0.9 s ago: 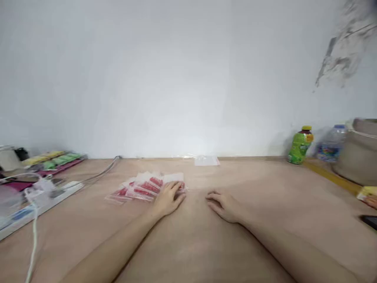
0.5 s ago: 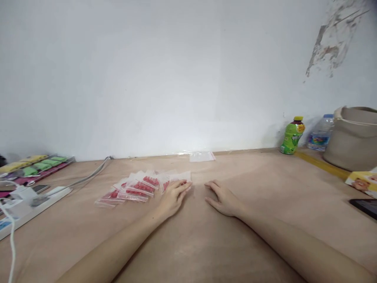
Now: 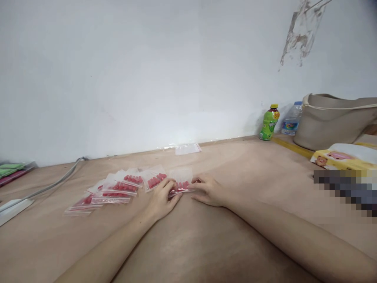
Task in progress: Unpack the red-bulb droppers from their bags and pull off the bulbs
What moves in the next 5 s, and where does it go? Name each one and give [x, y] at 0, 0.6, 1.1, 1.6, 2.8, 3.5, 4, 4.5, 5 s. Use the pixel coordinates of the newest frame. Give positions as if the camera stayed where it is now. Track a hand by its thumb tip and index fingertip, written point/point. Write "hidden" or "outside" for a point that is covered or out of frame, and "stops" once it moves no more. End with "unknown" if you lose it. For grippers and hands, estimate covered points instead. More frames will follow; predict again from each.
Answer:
clear zip bag: [181, 181] [187, 181] [188, 180] [187, 182] [186, 181] [185, 188] [191, 190] stops
left hand: [179, 193]/[178, 190] [184, 192]/[187, 194] [187, 191]/[189, 195] [188, 195]/[189, 198] [187, 192]/[188, 196] [179, 184]/[180, 186] [188, 198]/[191, 185] [186, 197]/[188, 184] [186, 195]/[189, 182]
right hand: [194, 196]/[188, 190] [195, 194]/[197, 194] [197, 191]/[199, 194] [194, 191]/[196, 193] [193, 192]/[191, 195] [199, 201]/[198, 203] [202, 182]/[200, 184] [198, 190]/[192, 181] [198, 191]/[194, 186]

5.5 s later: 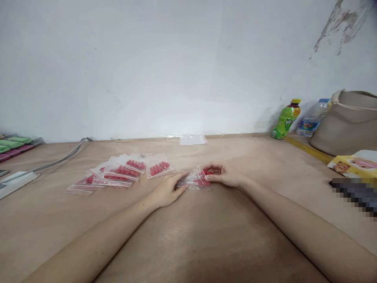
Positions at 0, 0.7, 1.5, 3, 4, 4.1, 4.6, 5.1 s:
clear zip bag: [193, 180] [191, 179] [189, 180] [193, 188] [190, 188] [190, 186] [189, 186] [189, 191]
bunch of red-bulb droppers: [205, 172] [224, 156] [213, 165] stops
bunch of red-bulb droppers: hidden [195, 179] [192, 180] [202, 184] [225, 164] stops
left hand: [188, 185]/[192, 172] [183, 184]/[186, 174] [180, 188]/[183, 177] [180, 196]/[188, 179] [181, 196]/[189, 184] [185, 197]/[189, 184] [186, 204]/[198, 187] [189, 217]/[200, 192]
right hand: [207, 178]/[202, 172] [226, 157]/[223, 155] [221, 165]/[218, 164] [205, 188]/[206, 186] [229, 168]/[224, 167] [229, 168]/[223, 167] [223, 171]/[221, 165] [200, 184]/[204, 187]

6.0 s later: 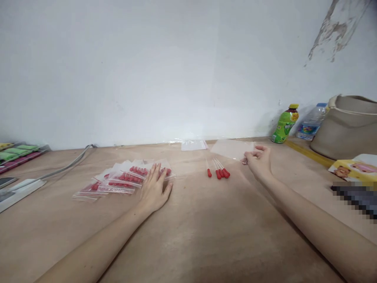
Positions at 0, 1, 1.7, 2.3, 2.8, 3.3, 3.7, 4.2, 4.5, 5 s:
clear zip bag: [232, 150] [241, 162] stops
clear zip bag: [163, 171] [184, 175] [185, 175] [187, 175] [186, 180] [185, 194] [185, 193] [184, 189] stops
left hand: [171, 182]/[167, 169] [181, 186]/[186, 176] [186, 186]/[190, 186] [186, 184]/[189, 187] [182, 179]/[183, 181] [185, 202]/[189, 180] [185, 201]/[190, 180] [185, 198]/[187, 181] [185, 197]/[189, 182] [186, 197]/[190, 183]
right hand: [245, 153]/[252, 147] [228, 168]/[227, 164] [195, 183]/[195, 185] [193, 184]/[190, 186] [190, 190]/[188, 193] [198, 186]/[195, 187] [190, 206]/[191, 189] [191, 199]/[189, 183] [192, 195]/[190, 187] [194, 192]/[190, 187]

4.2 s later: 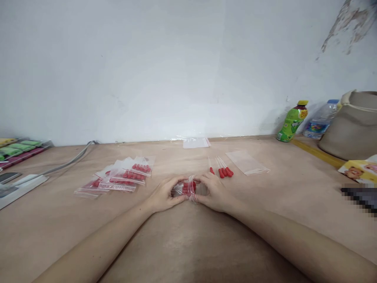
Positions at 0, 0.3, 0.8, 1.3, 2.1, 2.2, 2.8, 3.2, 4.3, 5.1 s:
clear zip bag: [186, 188] [185, 188] [185, 188] [186, 188] [189, 186] [189, 186] [187, 183] [182, 179] [183, 184] [183, 191]
bunch of red-bulb droppers: hidden hidden hidden [193, 184] [200, 178] [200, 178] [205, 173] [220, 151] [202, 165] [202, 168]
bunch of red-bulb droppers: hidden hidden hidden hidden [191, 191] [191, 191] [189, 187] [183, 182] [185, 186] [191, 192]
left hand: [187, 196]/[189, 179] [187, 195]/[191, 180] [188, 196]/[192, 182] [189, 196]/[193, 180] [187, 194]/[191, 177] [186, 194]/[191, 178] [185, 188]/[188, 177] [180, 182]/[180, 173] [183, 190]/[184, 175] [186, 198]/[191, 179]
right hand: [193, 198]/[191, 181] [193, 194]/[192, 185] [196, 191]/[192, 186] [197, 189]/[192, 186] [200, 184]/[198, 180] [199, 188]/[198, 181] [205, 172]/[207, 169] [223, 150]/[224, 148] [204, 176]/[198, 176] [192, 199]/[190, 198]

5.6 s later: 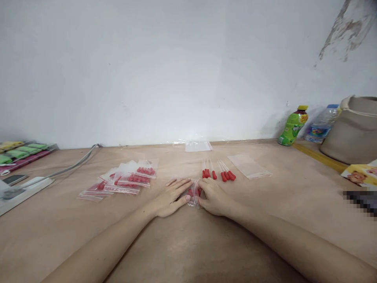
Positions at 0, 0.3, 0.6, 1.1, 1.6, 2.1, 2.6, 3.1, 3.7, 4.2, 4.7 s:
clear zip bag: [188, 193] [189, 193] [191, 190] [192, 189] [192, 189] [193, 202] [195, 202] [194, 202] [247, 157] [258, 163] [268, 166]
bunch of red-bulb droppers: [197, 193] [200, 191] [202, 184] [227, 149] [216, 167] [215, 170] stops
left hand: [190, 198]/[195, 183] [190, 196]/[194, 182] [188, 196]/[192, 180] [187, 195]/[192, 182] [188, 196]/[194, 186] [190, 200]/[198, 192] [191, 206]/[197, 186] [190, 204]/[196, 186] [184, 186]/[184, 177] [179, 183]/[176, 171] [157, 181]/[160, 172]
right hand: [197, 196]/[198, 195] [202, 195]/[199, 191] [207, 187]/[201, 185] [231, 151]/[226, 147] [219, 174]/[211, 172] [197, 203]/[193, 187] [209, 188]/[200, 186] [209, 188]/[206, 191] [270, 153]/[269, 157] [240, 173]/[236, 169] [229, 182]/[222, 172]

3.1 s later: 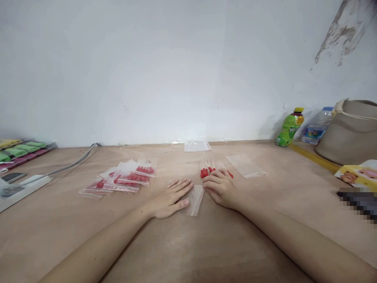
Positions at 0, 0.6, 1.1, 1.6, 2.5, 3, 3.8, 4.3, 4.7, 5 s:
clear zip bag: [192, 200] [244, 157] [255, 163] [263, 166] stops
clear zip bag: [145, 167] [145, 167] [145, 167] [146, 167] [172, 172] [179, 180] [180, 180] [181, 180] stops
left hand: [188, 203]/[194, 185] [182, 184]/[182, 177] [177, 182]/[175, 171] [156, 180]/[159, 171] [175, 179]/[180, 177] [185, 195]/[190, 193] [189, 194]/[191, 194] [186, 189]/[190, 195] [188, 189]/[192, 196] [187, 193]/[190, 197]
right hand: [207, 187]/[204, 190] [266, 154]/[266, 157] [237, 173]/[233, 169] [227, 181]/[220, 172] [216, 182]/[212, 181] [197, 191]/[195, 195] [198, 192]/[195, 197] [197, 192]/[191, 194] [192, 194]/[191, 196] [193, 195]/[191, 198]

